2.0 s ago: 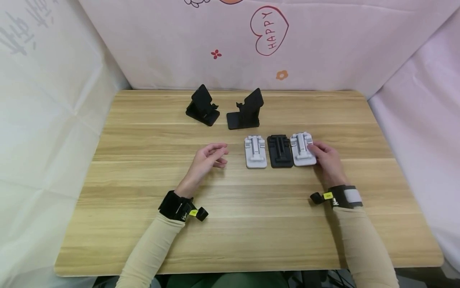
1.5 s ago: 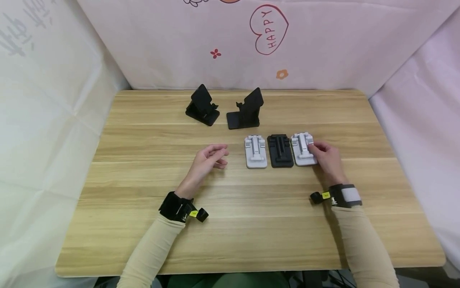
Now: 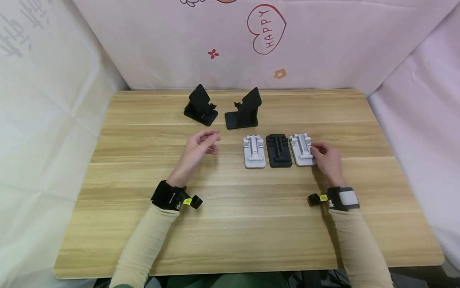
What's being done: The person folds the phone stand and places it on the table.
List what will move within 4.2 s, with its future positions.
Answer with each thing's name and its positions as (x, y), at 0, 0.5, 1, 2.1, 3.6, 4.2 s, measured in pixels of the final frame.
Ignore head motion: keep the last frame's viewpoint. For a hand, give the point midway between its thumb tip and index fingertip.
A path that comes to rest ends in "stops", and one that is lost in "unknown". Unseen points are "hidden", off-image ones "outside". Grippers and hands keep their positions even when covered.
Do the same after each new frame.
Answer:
black folding phone stand: (201, 106) (201, 106) (201, 106) (203, 107) (203, 103) (219, 105)
left hand: (222, 133) (201, 110) (195, 101) (204, 98) (204, 90) (220, 91)
right hand: (316, 145) (325, 140) (320, 141) (311, 143) (294, 143) (281, 144)

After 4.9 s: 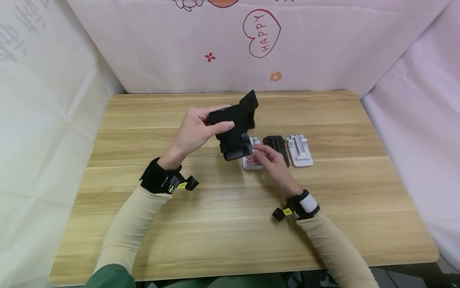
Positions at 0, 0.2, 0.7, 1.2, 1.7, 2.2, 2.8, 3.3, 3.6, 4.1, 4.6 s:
black folding phone stand: (232, 133) (235, 142) (238, 155) (238, 157) (238, 158) (238, 158) (237, 158) (237, 159) stops
left hand: (238, 117) (243, 125) (248, 139) (248, 143) (248, 145) (248, 148) (245, 152) (244, 153) (245, 154) (246, 149) (245, 147)
right hand: (258, 150) (255, 151) (253, 151) (250, 154) (249, 156) (250, 156) (249, 159) (248, 159) stops

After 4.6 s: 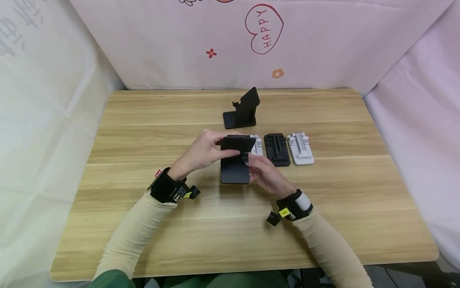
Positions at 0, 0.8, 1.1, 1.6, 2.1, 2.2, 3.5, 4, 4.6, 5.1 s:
black folding phone stand: (236, 159) (235, 159) (235, 159) (234, 159) (235, 159) (235, 160) (242, 151) (241, 151) (240, 154) (239, 155)
left hand: (246, 145) (245, 143) (244, 143) (245, 137) (247, 142) (246, 142) (249, 163) (250, 167) (241, 151) (232, 143)
right hand: (246, 159) (245, 159) (245, 159) (245, 157) (246, 156) (246, 156) (252, 151) stops

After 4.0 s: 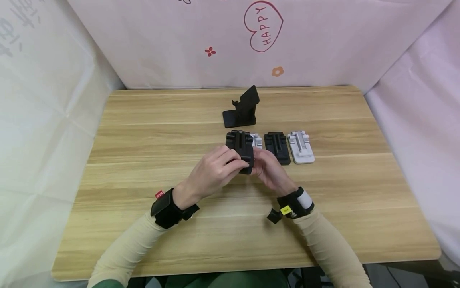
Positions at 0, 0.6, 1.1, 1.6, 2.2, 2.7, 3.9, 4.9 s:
black folding phone stand: (241, 150) (240, 153) (239, 154) (239, 155) (240, 155) (240, 154) (244, 155) (318, 140)
left hand: (249, 166) (240, 150) (231, 142) (233, 150) (234, 152) (234, 152) (235, 154) (225, 154)
right hand: (251, 151) (250, 151) (252, 152) (253, 154) (254, 151) (252, 151) (259, 150) (333, 134)

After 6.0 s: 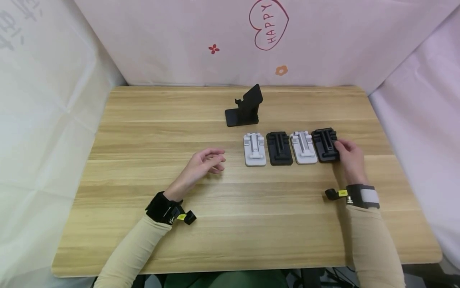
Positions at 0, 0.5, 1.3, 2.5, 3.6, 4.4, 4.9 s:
left hand: (227, 154) (230, 156) (232, 158) (235, 159) (235, 160) (235, 159) (232, 153)
right hand: (342, 138) (342, 139) (341, 140) (284, 102) (254, 103) (258, 102) (260, 108)

